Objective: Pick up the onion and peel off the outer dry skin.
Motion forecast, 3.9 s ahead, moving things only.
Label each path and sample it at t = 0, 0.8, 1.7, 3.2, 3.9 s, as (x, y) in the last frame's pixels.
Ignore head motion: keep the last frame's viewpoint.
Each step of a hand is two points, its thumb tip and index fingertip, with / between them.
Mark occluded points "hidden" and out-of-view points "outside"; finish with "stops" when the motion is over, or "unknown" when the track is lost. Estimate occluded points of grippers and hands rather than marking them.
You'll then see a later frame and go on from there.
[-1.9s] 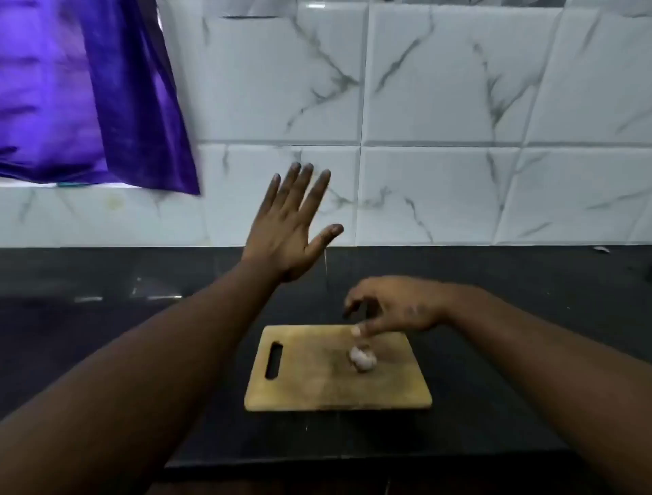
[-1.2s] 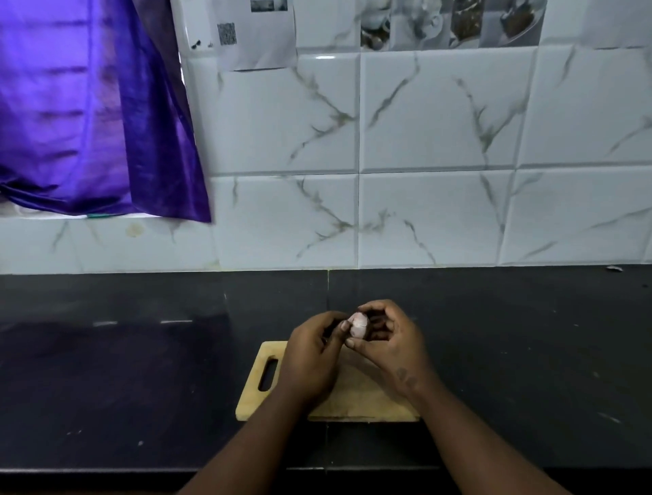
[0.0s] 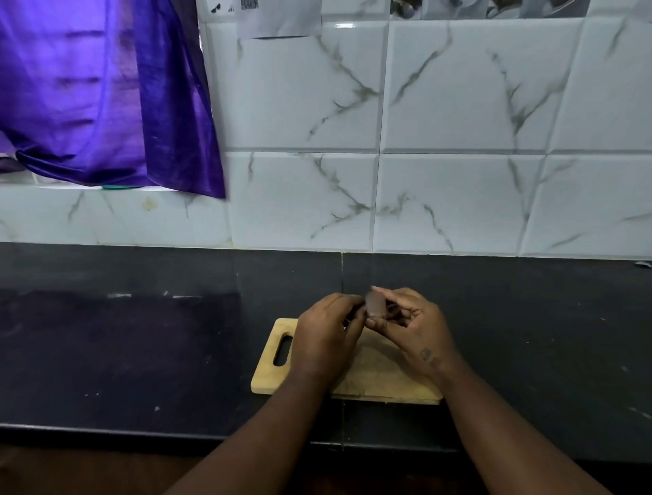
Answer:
right hand: (367, 324)/(374, 287) (377, 314)/(379, 285) (367, 330)/(375, 307) (375, 318)/(380, 295) (370, 330)/(379, 311)

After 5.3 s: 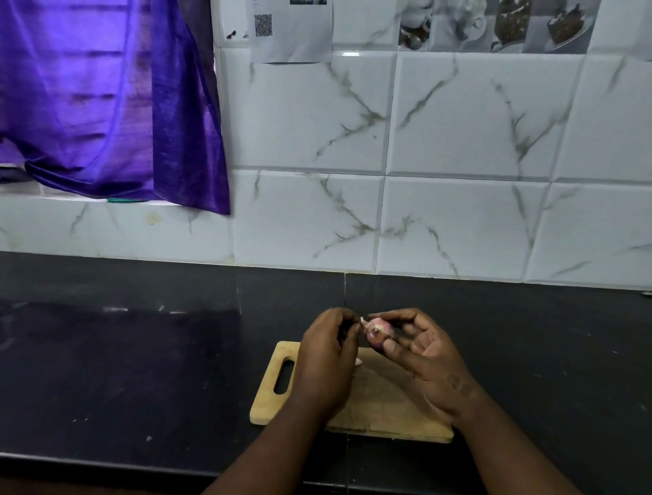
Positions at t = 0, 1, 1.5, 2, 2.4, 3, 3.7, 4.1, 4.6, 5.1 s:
left hand: (356, 327)/(362, 323) (369, 337)/(372, 327) (358, 332)/(357, 332) (348, 333)/(348, 337) (366, 331)/(370, 320) (370, 337)/(374, 327) (370, 340)/(374, 330) (355, 329)/(356, 329) (373, 338)/(376, 333) (360, 329)/(359, 332)
right hand: (383, 346)/(383, 321) (388, 342)/(380, 318) (385, 346)/(378, 320) (394, 339)/(385, 316) (396, 330)/(379, 319) (381, 349)/(377, 322) stops

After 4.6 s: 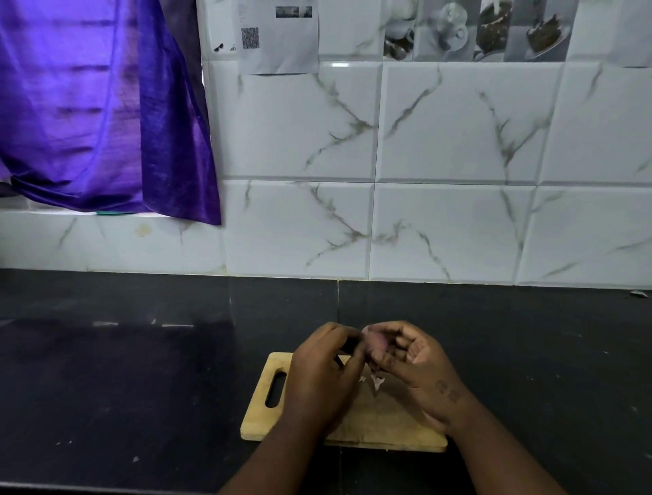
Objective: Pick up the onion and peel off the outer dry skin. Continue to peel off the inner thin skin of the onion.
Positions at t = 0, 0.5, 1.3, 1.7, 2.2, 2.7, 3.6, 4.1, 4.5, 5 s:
left hand: (364, 347)/(367, 341) (352, 338)/(350, 342) (352, 340)/(355, 334) (362, 347)/(368, 337) (368, 351)/(367, 342) (355, 337)/(357, 349) (343, 349)/(343, 354) (362, 344)/(367, 331) (363, 350)/(368, 340) (365, 346)/(360, 343)
right hand: (372, 355)/(371, 332) (373, 355)/(369, 328) (379, 346)/(371, 329) (379, 350)/(371, 332) (376, 350)/(369, 331) (380, 345)/(372, 327) (385, 337)/(373, 325) (373, 354)/(369, 328) stops

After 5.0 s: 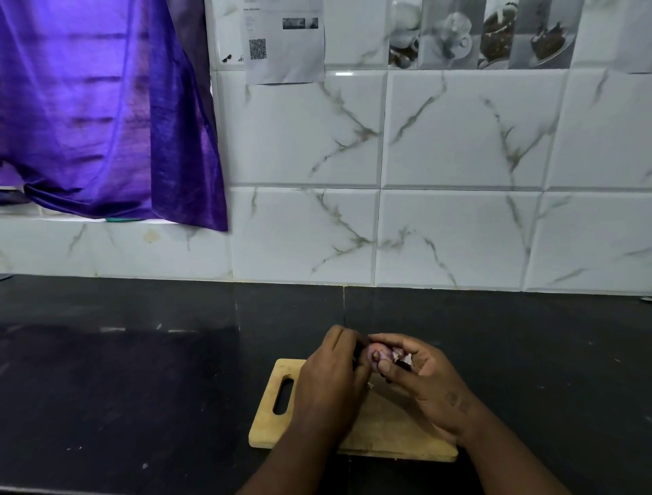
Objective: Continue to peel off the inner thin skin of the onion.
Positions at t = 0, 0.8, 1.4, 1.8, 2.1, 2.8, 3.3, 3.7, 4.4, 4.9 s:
small red onion: (379, 356) (385, 341) (383, 354) (384, 354) (382, 355) (382, 351) (381, 350) (381, 351) (382, 346) (376, 349)
left hand: (373, 353)/(368, 350) (363, 358)/(361, 357) (373, 353)/(373, 346) (370, 357)/(375, 347) (372, 357)/(372, 350) (371, 358)/(373, 348) (359, 349)/(358, 349) (370, 358)/(371, 352) (370, 344)/(367, 346) (359, 353)/(355, 359)
right hand: (378, 364)/(371, 339) (397, 348)/(383, 330) (378, 364)/(386, 336) (376, 364)/(381, 346) (377, 365)/(382, 349) (379, 365)/(383, 345) (380, 366)/(386, 342) (378, 367)/(384, 346) (382, 360)/(386, 338) (388, 359)/(382, 338)

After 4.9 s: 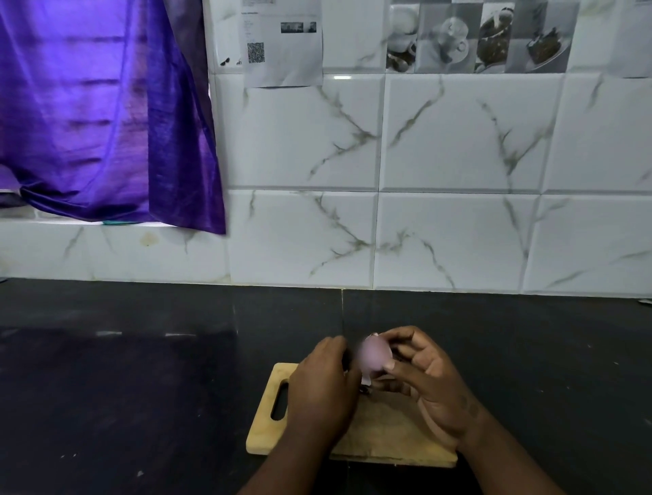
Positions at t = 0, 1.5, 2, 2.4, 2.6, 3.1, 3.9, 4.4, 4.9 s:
small red onion: (375, 353) (381, 358) (376, 356) (379, 351) (385, 352) (396, 343) (387, 357) (394, 349) (389, 355)
left hand: (358, 357)/(354, 364) (372, 363)/(368, 358) (349, 349)/(346, 356) (366, 356)/(379, 336) (367, 360)/(374, 355) (368, 362)/(372, 346) (371, 362)/(376, 356) (344, 342)/(354, 351) (359, 359)/(361, 360)
right hand: (387, 364)/(381, 343) (378, 368)/(377, 346) (380, 368)/(376, 343) (387, 356)/(379, 337) (379, 365)/(381, 343) (401, 342)/(390, 337) (379, 359)/(382, 355) (386, 352)/(392, 345) (380, 357)/(390, 350)

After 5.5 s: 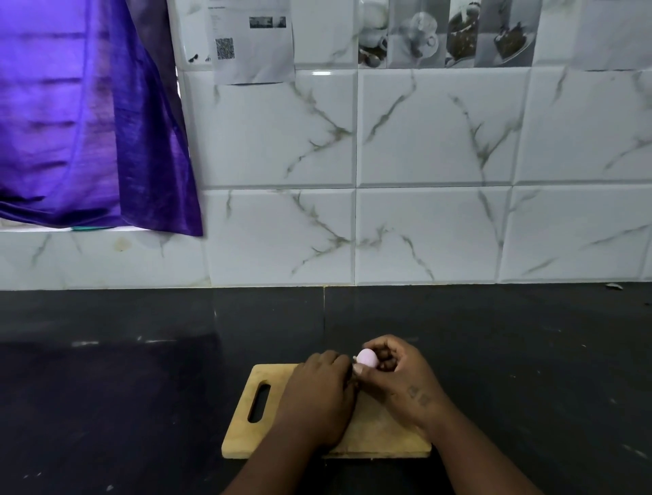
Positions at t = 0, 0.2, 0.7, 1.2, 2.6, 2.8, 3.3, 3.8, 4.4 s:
left hand: (359, 371)/(358, 364) (355, 371)/(353, 366) (350, 371)/(360, 347) (347, 362)/(351, 360) (345, 356)/(346, 362) (346, 358)/(346, 363) (346, 362)/(346, 365) (338, 367)/(334, 368) (354, 360)/(353, 358)
right hand: (355, 371)/(362, 354) (353, 375)/(361, 358) (352, 378)/(358, 358) (350, 379)/(356, 354) (352, 382)/(360, 354) (350, 382)/(359, 355) (348, 383)/(359, 357) (350, 373)/(352, 342) (350, 362)/(357, 341)

